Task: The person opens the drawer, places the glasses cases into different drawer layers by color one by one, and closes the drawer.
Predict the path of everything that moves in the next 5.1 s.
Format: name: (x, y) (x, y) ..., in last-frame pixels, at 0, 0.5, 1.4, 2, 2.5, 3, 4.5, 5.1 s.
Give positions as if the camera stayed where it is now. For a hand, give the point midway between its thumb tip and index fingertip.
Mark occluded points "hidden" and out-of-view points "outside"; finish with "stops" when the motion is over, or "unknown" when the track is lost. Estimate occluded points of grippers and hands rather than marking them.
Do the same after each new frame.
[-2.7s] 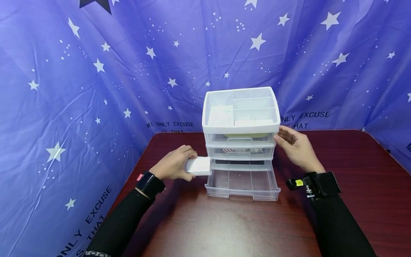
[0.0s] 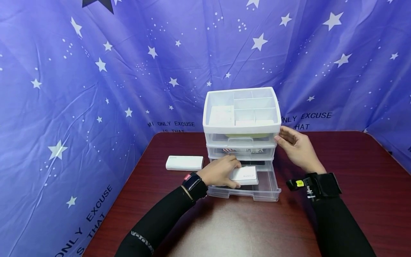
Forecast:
left hand: (245, 179) (245, 181) (234, 184) (232, 181) (233, 176) (232, 174) (198, 160) (193, 164)

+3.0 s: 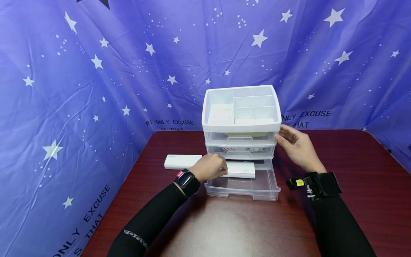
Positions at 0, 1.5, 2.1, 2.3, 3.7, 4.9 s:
white rectangular power bank: (183, 161) (183, 161) (184, 162) (184, 162) (186, 162) (205, 163)
left hand: (232, 174) (197, 160) (192, 163) (191, 163) (191, 165) (209, 167)

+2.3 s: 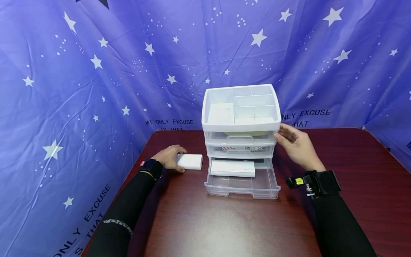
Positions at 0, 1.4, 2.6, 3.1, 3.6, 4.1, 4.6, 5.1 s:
white rectangular power bank: (184, 161) (186, 162) (205, 162) (219, 168) (230, 171) (236, 171) (237, 175) (236, 175)
left hand: (191, 163) (191, 165) (209, 166) (222, 170) (233, 172) (238, 174) (240, 177) (239, 178)

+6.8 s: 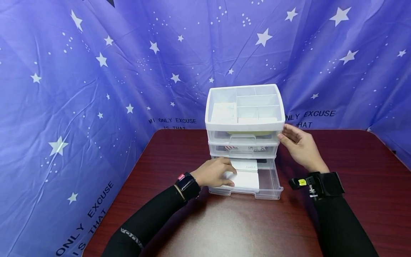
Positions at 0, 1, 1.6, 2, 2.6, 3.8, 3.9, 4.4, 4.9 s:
left hand: (241, 181) (241, 179) (247, 182) (252, 195) (252, 192) stops

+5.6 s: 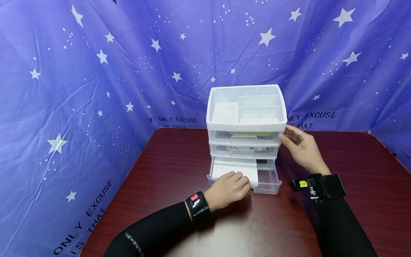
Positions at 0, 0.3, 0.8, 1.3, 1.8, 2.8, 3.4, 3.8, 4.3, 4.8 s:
white rectangular power bank: (235, 173) (235, 172) (235, 171) (235, 169) (236, 166) (236, 163) hidden hidden hidden hidden
clear plastic drawer: (244, 176) (244, 174) (244, 172) (244, 170) (244, 168) (244, 164) (244, 162) stops
left hand: (252, 186) (251, 184) (250, 181) (249, 177) (248, 174) (250, 168) (250, 165) stops

